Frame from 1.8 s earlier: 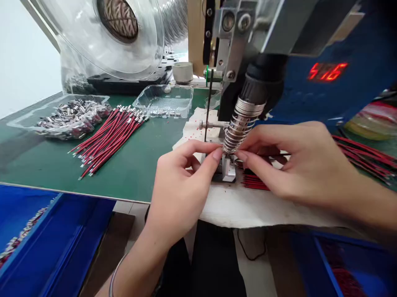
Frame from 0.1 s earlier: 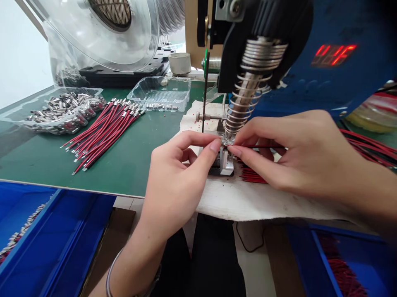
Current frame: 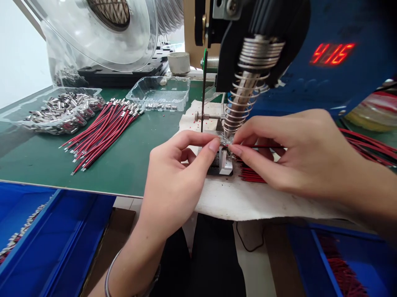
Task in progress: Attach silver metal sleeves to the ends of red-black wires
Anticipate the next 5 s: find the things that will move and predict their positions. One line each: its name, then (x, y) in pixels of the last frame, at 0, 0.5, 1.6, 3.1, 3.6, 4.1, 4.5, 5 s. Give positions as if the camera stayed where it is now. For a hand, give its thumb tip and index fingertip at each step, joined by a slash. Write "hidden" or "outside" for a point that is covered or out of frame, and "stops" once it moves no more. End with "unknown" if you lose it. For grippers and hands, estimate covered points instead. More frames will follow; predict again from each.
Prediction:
left hand: (227, 146)/(219, 145) (221, 137)/(218, 148) (222, 139)/(218, 146) (220, 143)/(220, 148) (220, 142)/(220, 148) (220, 143)/(220, 149) (222, 141)/(221, 149) (223, 141)/(225, 152)
right hand: (237, 146)/(239, 154) (235, 146)/(241, 152) (242, 143)/(243, 152) (235, 147)/(239, 148) (236, 143)/(238, 145) (236, 150)/(234, 151) (237, 149)/(238, 156) (239, 150)/(239, 156)

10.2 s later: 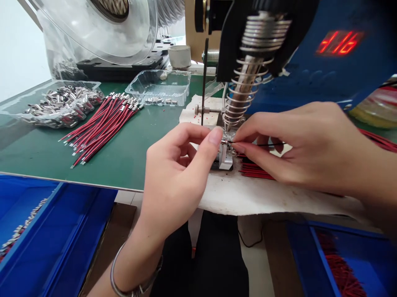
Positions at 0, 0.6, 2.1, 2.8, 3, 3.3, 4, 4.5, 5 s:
left hand: (221, 130)/(218, 150) (218, 129)/(217, 151) (189, 120)/(193, 163) (195, 124)/(194, 169) (196, 125)/(193, 171) (197, 125)/(191, 171) (201, 124)/(189, 172) (201, 124)/(188, 171) (206, 130)/(201, 177)

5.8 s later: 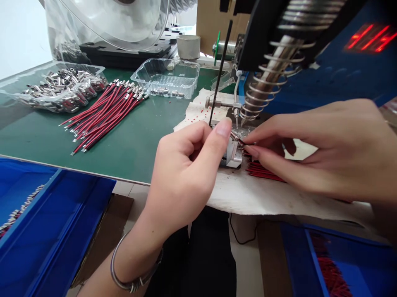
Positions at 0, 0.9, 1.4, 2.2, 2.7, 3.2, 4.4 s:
red-black wire: (264, 147) (280, 173) (271, 193) (84, 138) hidden hidden hidden
silver metal sleeve: (234, 137) (240, 157) (231, 182) (105, 96) hidden hidden hidden
left hand: (226, 124)/(211, 173) (244, 175)/(237, 219) (268, 197)/(276, 231) (99, 99)/(86, 122) (93, 79)/(75, 88) (84, 84)/(78, 88) (75, 81)/(73, 91)
right hand: (257, 146)/(252, 152) (262, 167)/(268, 181) (257, 191)/(259, 202) (258, 147)/(275, 152) (252, 146)/(254, 140) (257, 142)/(257, 143) (247, 153)/(252, 156)

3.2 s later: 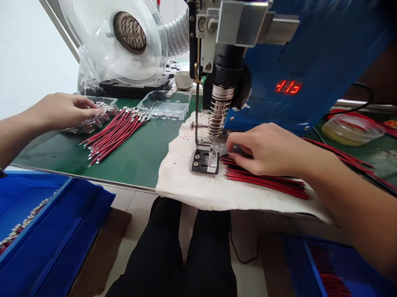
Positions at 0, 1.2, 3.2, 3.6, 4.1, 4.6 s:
right hand: (234, 153)/(236, 154) (227, 162)/(232, 164) (228, 162)/(233, 165) (230, 160)/(230, 167) (228, 154)/(233, 161) (236, 169)/(241, 176)

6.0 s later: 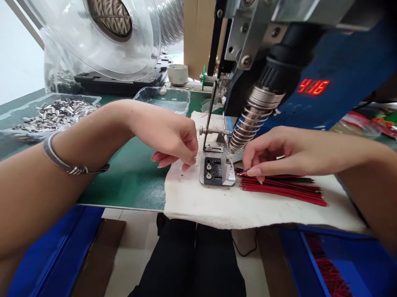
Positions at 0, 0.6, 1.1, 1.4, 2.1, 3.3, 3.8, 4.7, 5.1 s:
silver metal sleeve: (194, 154) (195, 152) (196, 154) (196, 155) (208, 171) hidden (214, 161) (221, 161) (218, 164)
left hand: (190, 165)/(179, 174) (189, 161)/(191, 174) (201, 176)/(192, 184) (203, 170)/(196, 179) (208, 173)/(197, 180) (223, 176)/(196, 178) (217, 166)/(200, 179) (225, 170)/(200, 178) (219, 165)/(197, 177)
right hand: (245, 178)/(252, 180) (245, 180)/(254, 187) (251, 184)/(263, 188) (253, 185)/(269, 190) (247, 173)/(262, 181) (250, 186)/(267, 189) (250, 184)/(265, 189) (249, 189)/(261, 190) (248, 189)/(258, 191)

